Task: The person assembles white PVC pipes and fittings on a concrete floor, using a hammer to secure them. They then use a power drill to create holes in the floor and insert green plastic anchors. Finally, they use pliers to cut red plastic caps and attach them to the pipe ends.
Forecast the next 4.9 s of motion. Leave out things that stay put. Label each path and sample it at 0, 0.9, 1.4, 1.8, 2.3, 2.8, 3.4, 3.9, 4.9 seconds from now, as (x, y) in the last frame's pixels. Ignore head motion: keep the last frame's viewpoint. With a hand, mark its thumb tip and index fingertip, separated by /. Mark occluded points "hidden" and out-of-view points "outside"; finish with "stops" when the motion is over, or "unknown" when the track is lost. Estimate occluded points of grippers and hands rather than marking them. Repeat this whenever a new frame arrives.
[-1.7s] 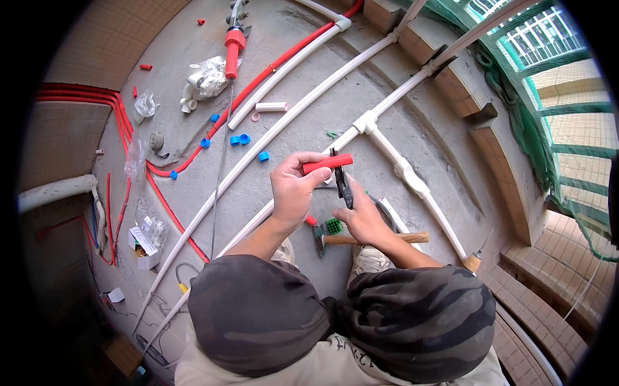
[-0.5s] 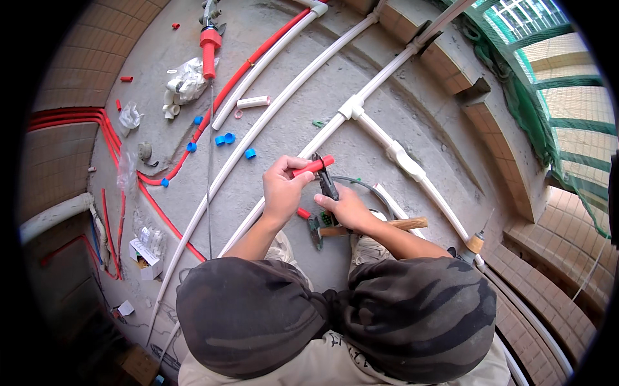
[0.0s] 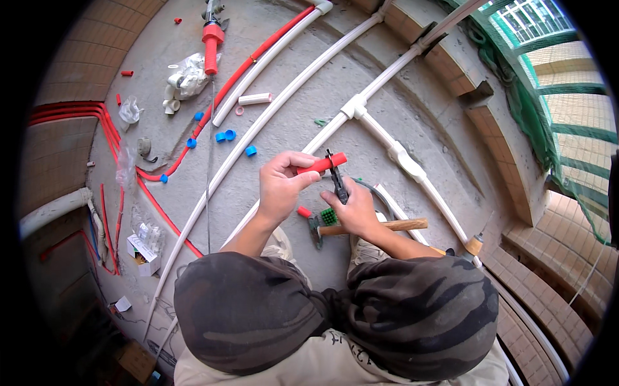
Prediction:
black pipe cutter: (338, 179) (325, 179) (325, 186) (320, 191) (322, 189) (324, 198) (366, 208) (383, 202) (351, 197)
short red pipe: (321, 165) (309, 166) (306, 171) (304, 168) (310, 170) (311, 178) (305, 199) (300, 215) (300, 215)
small red pipe sleeve: hidden hidden (368, 160) (368, 160) (368, 160) (368, 160) (368, 160) (364, 148) (321, 169)
small red pipe sleeve: hidden hidden hidden hidden hidden hidden (374, 154) (351, 159) (328, 169)
left hand: (315, 175)/(311, 164) (308, 173)/(303, 167) (306, 172)/(303, 166) (302, 173)/(296, 164) (307, 179)/(302, 171) (308, 181)/(305, 177) (345, 184)/(348, 175) (350, 165)/(345, 151) (326, 176)/(335, 141)
right hand: (321, 195)/(337, 194) (314, 192)/(329, 204) (313, 203)/(328, 212) (313, 209)/(320, 198) (315, 207)/(326, 188) (310, 208)/(320, 216) (355, 223)/(361, 230) (368, 222)/(372, 227) (343, 218)/(356, 213)

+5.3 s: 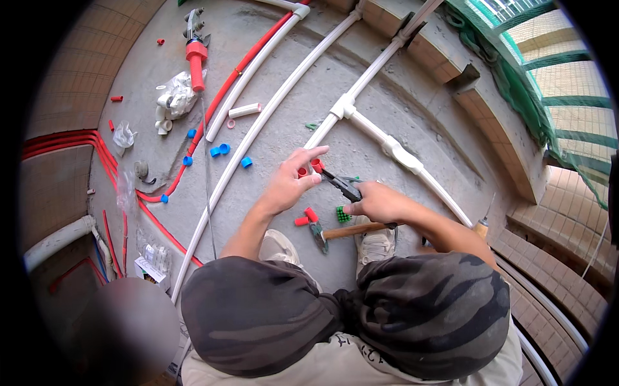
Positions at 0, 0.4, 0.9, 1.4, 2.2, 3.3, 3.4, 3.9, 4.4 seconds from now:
black pipe cutter: (344, 187) (348, 190) (356, 185) (339, 199) (326, 183) (342, 206) stops
small red pipe sleeve: (302, 172) (303, 175) (264, 158) (295, 184) (289, 162) (285, 170) (302, 173) (321, 170) (323, 153)
small red pipe sleeve: (317, 166) (311, 174) (273, 176) (243, 179) stops
left hand: (316, 179)/(319, 162) (326, 184)/(322, 178) (281, 166)/(276, 146) (303, 192)/(308, 147) (296, 176)/(289, 152) (285, 171)/(282, 171) (296, 174)/(293, 175) (323, 179)/(313, 180) (322, 162)/(318, 152)
right hand: (345, 212)/(359, 206) (358, 215)/(368, 205) (363, 212)/(372, 207) (347, 225)/(351, 211) (332, 204)/(348, 193) (323, 190)/(322, 162) (320, 186)/(314, 167) (329, 178)/(332, 176) (336, 167)/(325, 162)

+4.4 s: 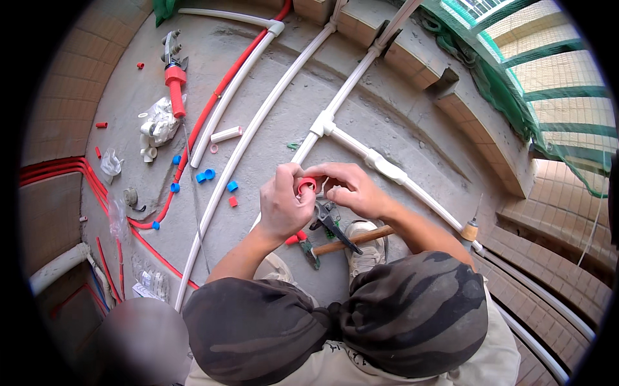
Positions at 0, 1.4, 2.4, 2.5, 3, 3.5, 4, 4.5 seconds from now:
small red pipe sleeve: (307, 184) (371, 61) (376, 62) (364, 58) stops
small red pipe sleeve: (233, 202) (233, 202) (235, 200) (242, 201) (284, 206) (283, 206) (304, 209) (305, 178)
left hand: (308, 183)/(303, 174) (268, 194)/(261, 182) (239, 201)/(230, 187) (239, 204)/(230, 187) (284, 217)/(271, 201) (291, 218)/(274, 202) (308, 222)/(300, 221) (299, 182)/(301, 178)
right hand: (322, 188)/(311, 183) (371, 63)/(372, 59) (373, 57)/(377, 55) (361, 63)/(365, 55) (296, 215)/(282, 199) (299, 211)/(294, 199) (313, 209)/(315, 208) (314, 181)/(312, 176)

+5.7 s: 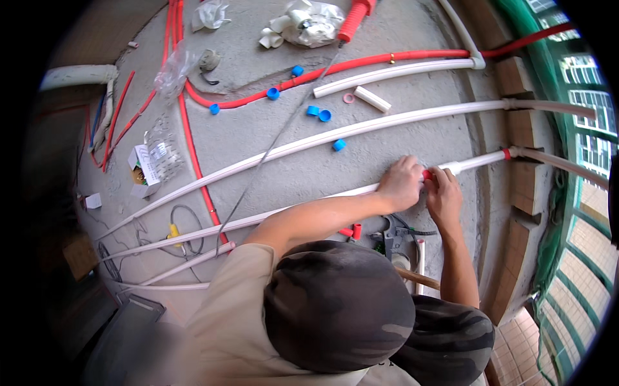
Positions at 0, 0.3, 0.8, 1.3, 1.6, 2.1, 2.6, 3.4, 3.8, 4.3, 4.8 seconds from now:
black pipe cutter: (391, 234) (391, 234) (391, 234) (391, 234) (388, 248) (376, 241) (387, 242) (381, 238) stops
wooden-handled hammer: (408, 275) (408, 275) (408, 275) (408, 275) (408, 275) (408, 275) (424, 304) (443, 249) (456, 154) stops
left hand: (420, 185)/(421, 174) (415, 188)/(418, 168) (402, 164)/(408, 158) (376, 246)/(385, 240) (399, 239)/(406, 229) (399, 234)/(406, 234) (399, 230)/(402, 227) (387, 175)/(388, 172) (397, 188)/(398, 184) (416, 168)/(427, 164) (414, 169)/(421, 169)
right hand: (430, 181)/(431, 171) (430, 200)/(433, 186) (386, 258)/(397, 241) (396, 271)/(401, 265) (412, 245)/(417, 239) (382, 284)/(385, 275) (409, 307)/(413, 304) (422, 248)/(428, 250) (442, 171)/(450, 168) stops

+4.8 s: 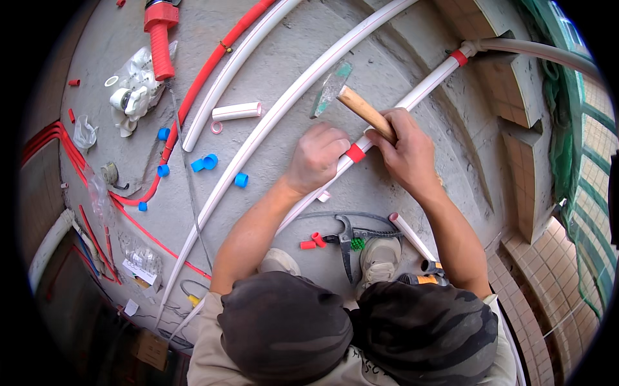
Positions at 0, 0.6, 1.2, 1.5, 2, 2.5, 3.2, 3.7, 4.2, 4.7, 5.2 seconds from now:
wooden-handled hammer: (369, 114) (397, 126) (381, 168) (407, 181) (388, 160) (383, 164) (422, 174) (411, 194) (400, 205) (417, 220) (404, 233)
left hand: (340, 148)/(346, 146) (346, 171)/(346, 162) (348, 170)/(347, 164) (353, 174)/(348, 163) (347, 176)/(344, 171) (348, 172)/(346, 167) (136, 261)/(133, 257) (153, 259)/(151, 258) (143, 261)/(144, 262) (128, 268)/(128, 267) (267, 175)/(265, 170)
right hand: (375, 135)/(384, 123) (393, 154)/(399, 136) (378, 183)/(388, 180) (392, 199)/(396, 193) (384, 188)/(391, 183) (381, 182)/(391, 180) (419, 198)/(421, 196) (421, 215)/(428, 214) (409, 227)/(418, 225) (415, 240)/(423, 235) (402, 253)/(412, 242)

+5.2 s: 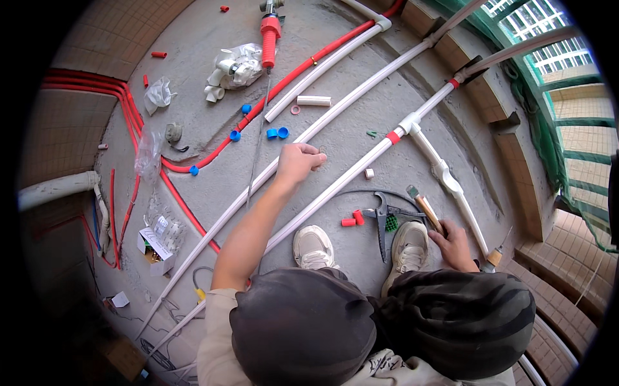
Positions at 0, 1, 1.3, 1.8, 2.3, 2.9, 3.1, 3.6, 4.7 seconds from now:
wooden-handled hammer: (430, 214) (451, 202) (443, 221) (437, 218) (434, 204) (456, 166) (461, 154) (471, 163) (482, 115)
bunch of brass screws: (317, 160) (341, 144) (341, 144) (341, 144) (341, 144) (341, 144) (341, 144) hidden hidden
small metal pipe hook nail: hidden hidden hidden hidden (259, 156) (382, 81) (429, 60) (445, 76) (444, 76)
left hand: (323, 156)/(320, 155) (175, 240)/(174, 244) (154, 248)/(154, 247) (140, 260)/(139, 261) (260, 163)/(259, 161) (380, 83)/(380, 76) (432, 60)/(433, 58) (441, 74)/(442, 73) (441, 77)/(444, 76)
right hand: (431, 234)/(438, 228) (453, 223)/(457, 224) (439, 238)/(446, 236) (436, 238)/(442, 235) (433, 224)/(438, 224) (454, 178)/(454, 187) (457, 154)/(456, 163) (465, 162)/(461, 166) (476, 129)/(474, 132)

